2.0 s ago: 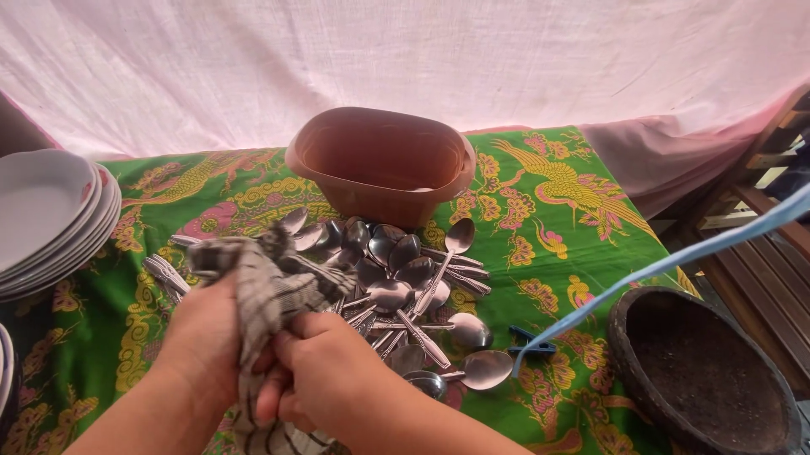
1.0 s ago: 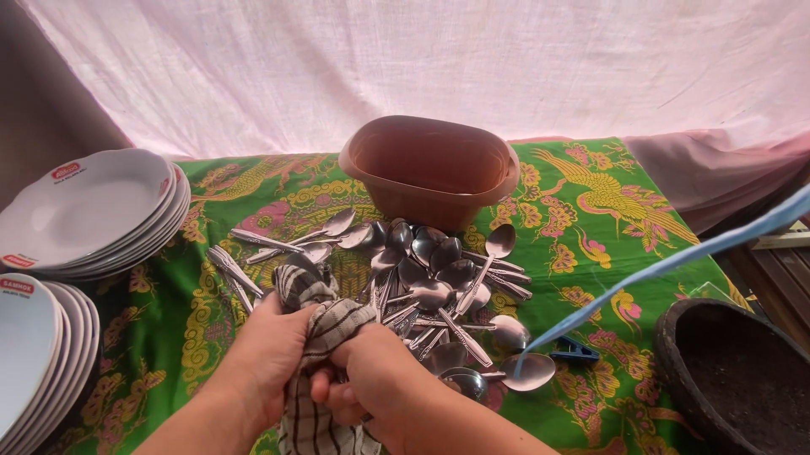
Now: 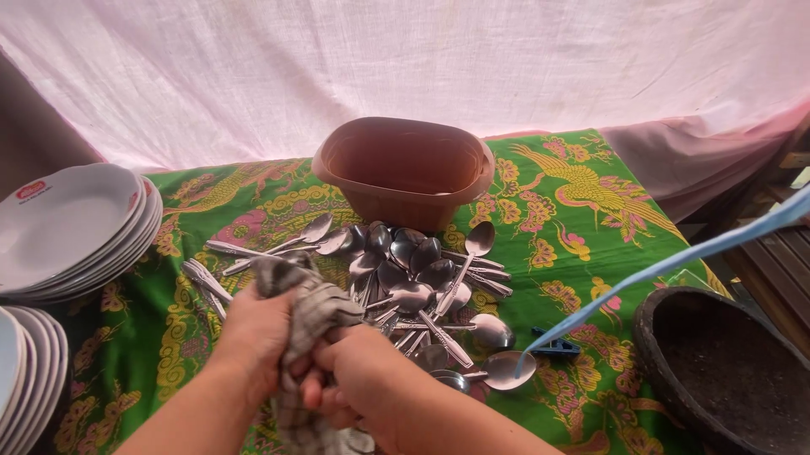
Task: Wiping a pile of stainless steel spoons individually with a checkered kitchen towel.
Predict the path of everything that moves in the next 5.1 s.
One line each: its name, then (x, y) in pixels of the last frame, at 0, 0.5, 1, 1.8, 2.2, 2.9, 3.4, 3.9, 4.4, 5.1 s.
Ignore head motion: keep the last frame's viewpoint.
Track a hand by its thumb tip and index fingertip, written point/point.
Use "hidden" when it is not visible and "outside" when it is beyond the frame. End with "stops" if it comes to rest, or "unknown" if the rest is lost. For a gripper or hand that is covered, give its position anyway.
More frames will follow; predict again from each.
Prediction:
checkered kitchen towel: (308, 322) (307, 296) (282, 294) (270, 335) (264, 357) (256, 347) (245, 302) (261, 286) (266, 273) (252, 289)
left hand: (304, 278)/(305, 282) (296, 245)/(299, 253) (284, 245)/(287, 245) (272, 280)/(270, 252) (269, 318)/(295, 306) (259, 315)/(274, 313) (253, 234)/(261, 228) (227, 222)/(249, 222) (252, 235)/(244, 228) (240, 236)/(249, 235)
right hand: (318, 343)/(304, 363) (304, 301)/(285, 322) (293, 316)/(276, 332) (312, 325)/(296, 353) (344, 331)/(336, 335) (351, 324)/(337, 326) (320, 289)/(318, 306) (304, 292)/(289, 319) (290, 290)/(278, 325) (285, 308)/(272, 344)

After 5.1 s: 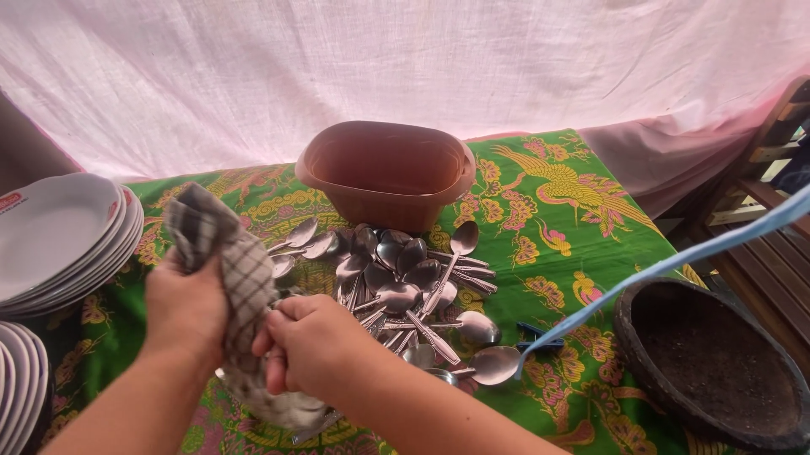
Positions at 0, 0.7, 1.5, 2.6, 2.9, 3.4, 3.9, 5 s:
checkered kitchen towel: (240, 291) (245, 246) (222, 268) (258, 285) (197, 270) (237, 278) (244, 289) (236, 265)
stainless steel spoon: hidden hidden (263, 222) (238, 275) (232, 289) (256, 298) (262, 302) (268, 282)
left hand: (227, 237)/(236, 236) (212, 220)/(262, 219) (181, 207)/(241, 210) (251, 234)/(249, 227) (170, 181)/(172, 183) (220, 211)/(224, 209) (229, 227)/(235, 229) (221, 209)/(243, 227)
right hand: (274, 308)/(260, 344) (284, 274)/(272, 301) (292, 261)/(273, 296) (261, 304)/(249, 343) (238, 321)/(233, 361) (245, 311)/(241, 349) (254, 312)/(246, 353) (260, 299)/(249, 341)

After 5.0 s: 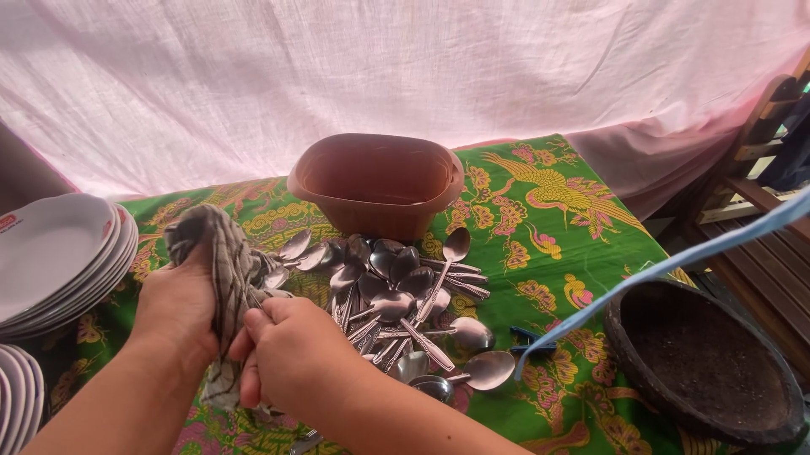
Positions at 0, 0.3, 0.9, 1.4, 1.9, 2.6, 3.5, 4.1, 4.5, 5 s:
checkered kitchen towel: (228, 278) (268, 300) (252, 340) (259, 359) (280, 289) (224, 305) (273, 334) (273, 303) (294, 366) (318, 367)
stainless steel spoon: (259, 294) (265, 271) (304, 315) (278, 284) (252, 255) (264, 295) (297, 296) (253, 249) (294, 271) (314, 285)
left hand: (211, 223)/(234, 241) (252, 272)/(264, 265) (271, 317)/(268, 284) (271, 325)/(279, 315) (254, 261)/(258, 256) (210, 237)/(230, 244) (252, 256)/(262, 247) (260, 261)/(273, 266) (295, 278)/(313, 298) (307, 288)/(334, 299)
right hand: (252, 312)/(241, 354) (279, 319)/(268, 357) (341, 330)/(334, 338) (343, 336)/(332, 342) (288, 311)/(278, 340) (266, 311)/(262, 347) (298, 307)/(300, 342) (296, 311)/(295, 338) (303, 253)/(294, 260) (325, 235)/(314, 234)

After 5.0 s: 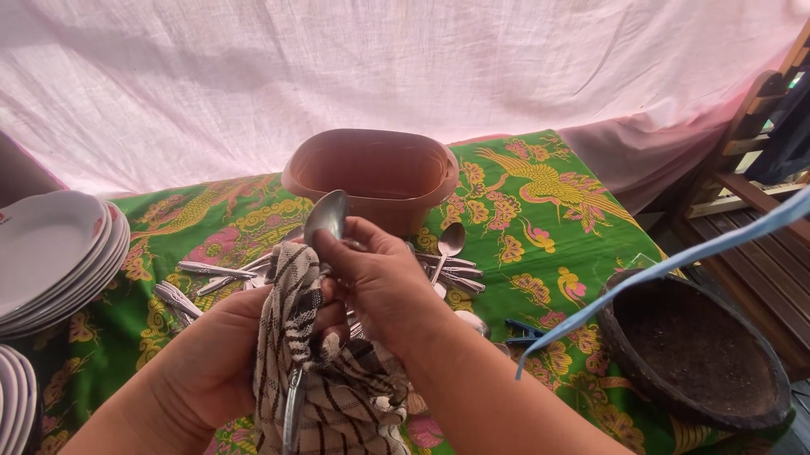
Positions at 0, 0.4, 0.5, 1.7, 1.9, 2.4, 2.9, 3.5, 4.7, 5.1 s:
checkered kitchen towel: (316, 367) (291, 374) (243, 359) (270, 272) (274, 301) (262, 305) (251, 304) (224, 315) (236, 334) (273, 249)
stainless steel spoon: (313, 284) (378, 256) (419, 266) hidden hidden hidden hidden (288, 311) (300, 322) (296, 292)
left hand: (305, 287)/(333, 298) (314, 305)/(344, 316) (300, 283)/(330, 292) (260, 239)/(271, 238) (252, 246)/(265, 247) (243, 234)/(250, 227) (230, 233)/(246, 235) (246, 285)/(254, 279) (259, 241)/(267, 237) (250, 236)/(249, 215)
right hand: (323, 234)/(313, 233) (424, 209)/(415, 205) (450, 203)/(447, 204) (322, 308)/(342, 219) (315, 314)/(333, 225) (307, 307)/(318, 222) (302, 309)/(314, 227) (320, 326)/(312, 231) (312, 328)/(303, 233) (311, 299)/(349, 203)

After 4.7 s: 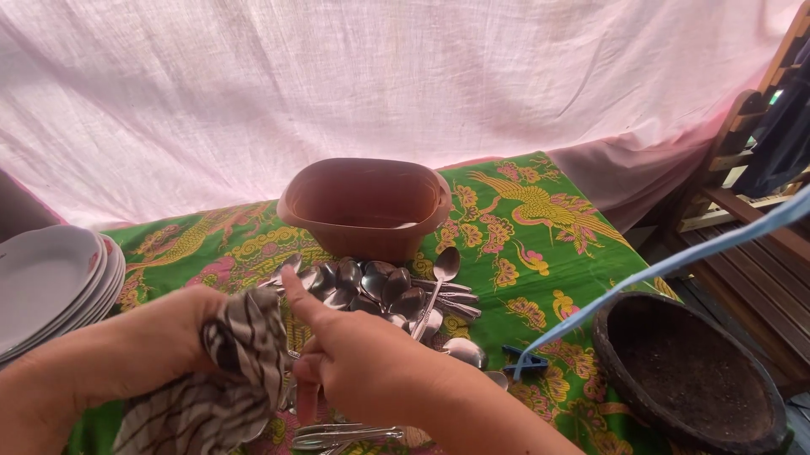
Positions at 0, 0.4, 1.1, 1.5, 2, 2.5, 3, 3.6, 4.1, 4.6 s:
checkered kitchen towel: (228, 373) (265, 283) (276, 305) (288, 295) (316, 380) (332, 360) (334, 366) (237, 393) (226, 377) (257, 372)
stainless steel spoon: (294, 355) (289, 325) (282, 277) (278, 253) (328, 273) (351, 232) (336, 225) stops
stainless steel spoon: hidden hidden hidden hidden hidden hidden hidden hidden (296, 304) (339, 304)
left hand: (251, 277)/(259, 272) (242, 272)/(241, 250) (264, 283)/(274, 276) (260, 289)/(283, 290) (314, 315)/(334, 320) (320, 279)/(342, 295) (316, 288)/(340, 299) (225, 319)/(234, 316) (218, 318)/(219, 305) (271, 325)/(268, 317)
right hand: (304, 365)/(295, 268) (303, 335)/(339, 236) (311, 338)/(349, 246) (314, 323)/(360, 240) (313, 264)/(315, 280) (338, 249)/(325, 263) (326, 270)/(305, 295) (264, 333)/(276, 312) (309, 295)/(320, 300) (354, 296)/(366, 296)

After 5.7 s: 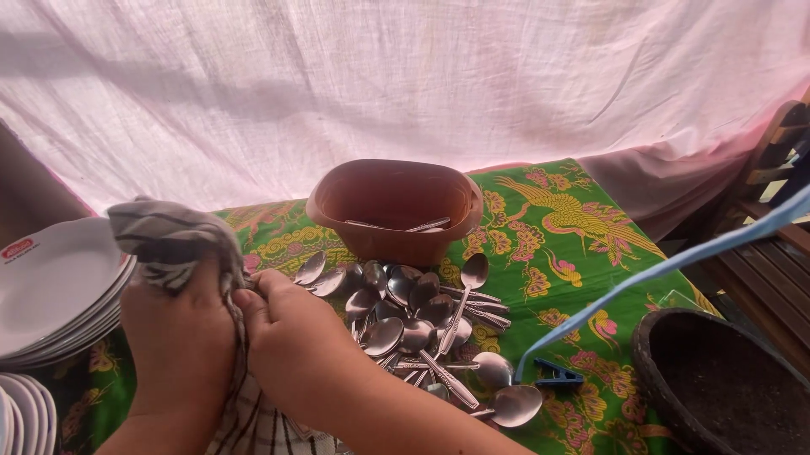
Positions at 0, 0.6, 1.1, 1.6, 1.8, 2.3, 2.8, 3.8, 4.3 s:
checkered kitchen towel: (215, 284) (191, 331) (235, 261) (260, 302) (252, 328) (247, 329) (238, 313) (235, 309) (235, 321)
stainless steel spoon: (248, 278) (217, 293) hidden hidden hidden (270, 345) (264, 345) (264, 327) (265, 336)
left hand: (214, 251)/(212, 254) (164, 234)/(165, 252) (233, 239)/(244, 231) (262, 281)/(270, 282) (244, 285)/(248, 280) (259, 295)/(254, 291) (233, 277)/(231, 277) (222, 255)/(239, 272) (221, 267)/(231, 279)
right hand: (237, 300)/(236, 297) (229, 334)/(223, 321) (264, 303)/(242, 311) (283, 325)/(264, 348) (278, 340)/(256, 369) (275, 355)/(255, 373) (267, 357)/(246, 379) (258, 337)/(244, 354) (269, 344)/(257, 375)

